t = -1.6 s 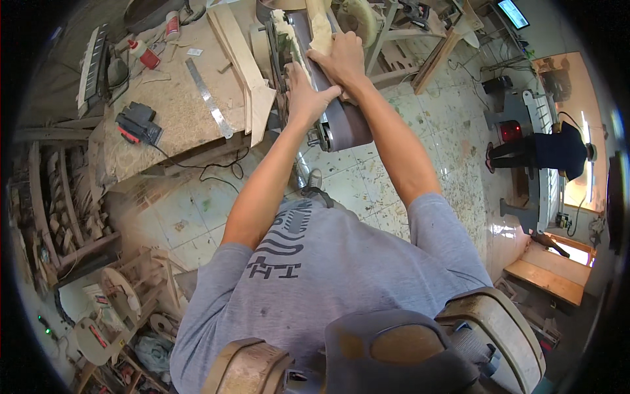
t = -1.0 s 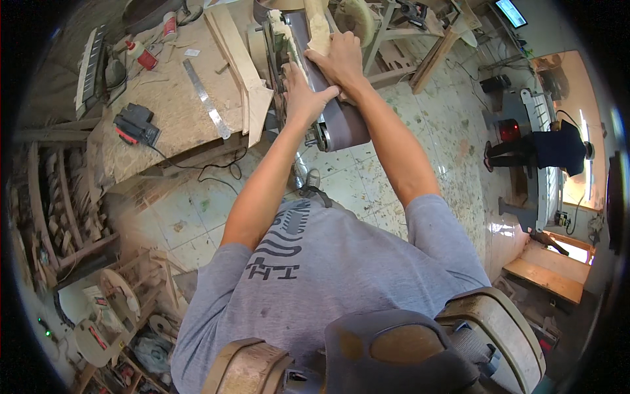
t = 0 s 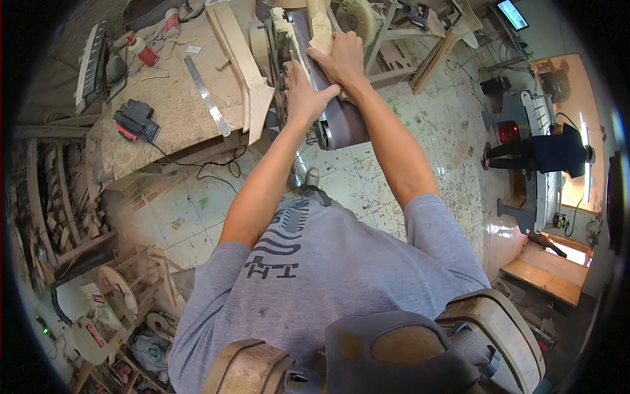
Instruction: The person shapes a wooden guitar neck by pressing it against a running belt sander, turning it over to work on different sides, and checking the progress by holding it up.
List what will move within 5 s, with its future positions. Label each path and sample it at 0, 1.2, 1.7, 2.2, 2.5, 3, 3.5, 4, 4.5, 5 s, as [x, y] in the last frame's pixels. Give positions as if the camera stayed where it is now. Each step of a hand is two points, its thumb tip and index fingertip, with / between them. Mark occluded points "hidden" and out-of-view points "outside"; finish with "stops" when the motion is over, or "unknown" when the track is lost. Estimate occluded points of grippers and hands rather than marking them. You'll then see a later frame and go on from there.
pale wooden guitar neck: [320, 22] [319, 21] [315, 6] [316, 6] [316, 9] [315, 9] [321, 14] [323, 24] [321, 64] [398, 135]
left hand: [337, 91]/[291, 61] [339, 93]/[290, 63] [332, 94]/[289, 64] [328, 93]/[287, 64] [329, 93]/[288, 64] [329, 94]/[289, 64] [338, 101]/[293, 67] [252, 17]/[281, 23] [251, 29]/[272, 28] [344, 143]/[364, 101]
right hand: [310, 52]/[334, 36] [312, 54]/[335, 43] [308, 56]/[330, 46] [309, 58]/[332, 45] [309, 58]/[331, 44] [308, 57]/[331, 45] [315, 59]/[336, 50] [379, 69]/[344, 59] [386, 114]/[364, 98] [419, 146]/[408, 114]

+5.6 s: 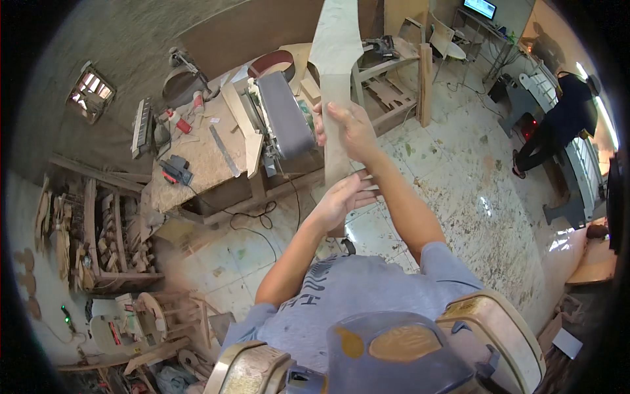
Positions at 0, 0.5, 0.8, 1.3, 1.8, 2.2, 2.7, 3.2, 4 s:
pale wooden guitar neck: [336, 123] [340, 116] [326, 101] [338, 89] [324, 78] [316, 78] [312, 78] stops
left hand: [354, 172]/[375, 171] [249, 143]/[271, 135] [194, 108]/[200, 101] [292, 99]/[278, 88] [285, 104]/[253, 99] [279, 105]/[246, 107] unknown
right hand: [331, 104]/[316, 109] [326, 107]/[325, 114] [329, 114]/[330, 106] [331, 94]/[323, 90] [315, 89]/[307, 87] [304, 90]/[298, 87] [303, 86]/[298, 84] stops

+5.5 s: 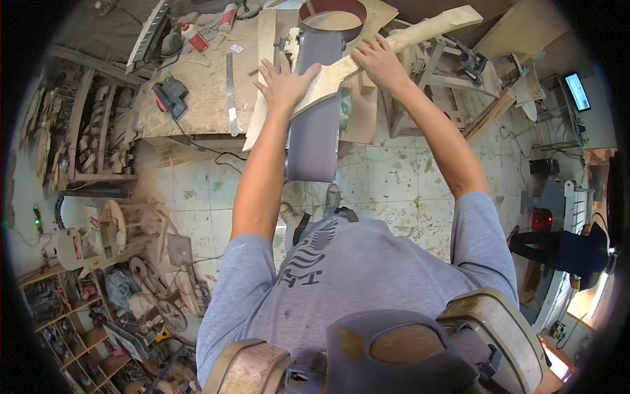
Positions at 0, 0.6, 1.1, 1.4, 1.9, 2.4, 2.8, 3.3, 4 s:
pale wooden guitar neck: [374, 52] [369, 53] [371, 56] [395, 60] [408, 56] [386, 50] [378, 58] [395, 121] [420, 173]
right hand: [363, 58]/[357, 52] [354, 60]/[349, 55] [355, 64]/[351, 58] [380, 65]/[377, 59] [399, 62]/[393, 56] [370, 58]/[366, 53] [361, 65]/[350, 52] [378, 109]/[377, 114] [418, 159]/[404, 153]

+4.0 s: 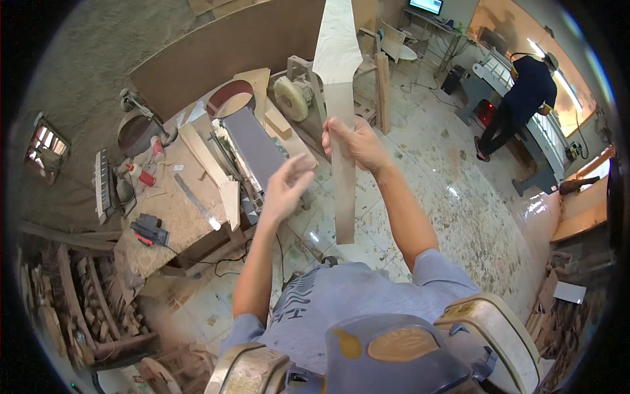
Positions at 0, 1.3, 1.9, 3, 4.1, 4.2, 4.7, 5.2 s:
pale wooden guitar neck: [342, 128] [195, 266] [220, 273] [193, 352] [127, 304] [116, 295] stops
left hand: [310, 174]/[305, 155] [224, 286]/[225, 284] [248, 294]/[248, 292] [202, 348]/[208, 347] [138, 308]/[142, 304] [128, 301]/[132, 298] [121, 303]/[123, 302] [124, 303]/[127, 302]
right hand: [332, 120]/[326, 128] [358, 148]/[349, 150] [247, 323]/[217, 305] [309, 280]/[315, 281] [152, 233]/[161, 235] [127, 226]/[136, 228] [107, 194]/[114, 184] [109, 181]/[114, 174]

